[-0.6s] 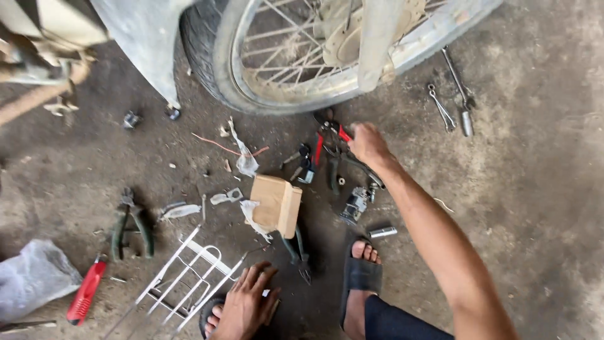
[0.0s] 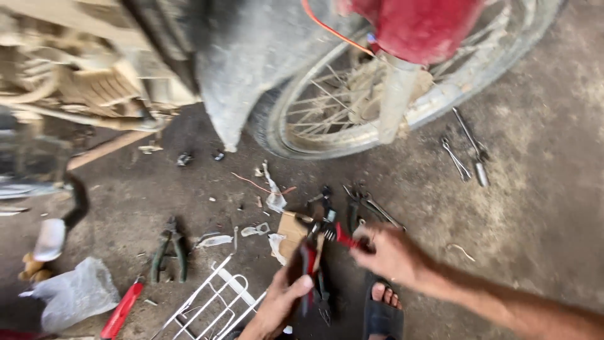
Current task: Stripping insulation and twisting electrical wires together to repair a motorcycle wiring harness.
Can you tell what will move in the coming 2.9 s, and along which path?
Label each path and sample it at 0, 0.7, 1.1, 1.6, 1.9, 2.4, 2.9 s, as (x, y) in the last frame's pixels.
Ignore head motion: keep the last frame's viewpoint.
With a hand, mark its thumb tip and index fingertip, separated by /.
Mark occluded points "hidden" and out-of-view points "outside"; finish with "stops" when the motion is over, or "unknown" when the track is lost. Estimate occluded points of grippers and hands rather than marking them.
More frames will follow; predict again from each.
red-handled wire stripper: (323, 238) (277, 267) (278, 267) (291, 267) (295, 266) (293, 264) (259, 285)
thin orange-red wire: hidden (285, 267) (286, 262) (304, 265) (307, 265) (295, 271) (292, 297)
left hand: (310, 279)/(313, 241) (292, 296)/(291, 257) (298, 295)/(294, 254) (305, 285)/(269, 239) (304, 289)/(276, 243) (290, 289)/(282, 261) (266, 314)/(275, 298)
right hand: (353, 253)/(354, 252) (297, 274)/(293, 265) (292, 266)/(289, 259) (302, 268)/(312, 276) (304, 269)/(327, 278) (289, 278)/(292, 280) (293, 304)/(295, 308)

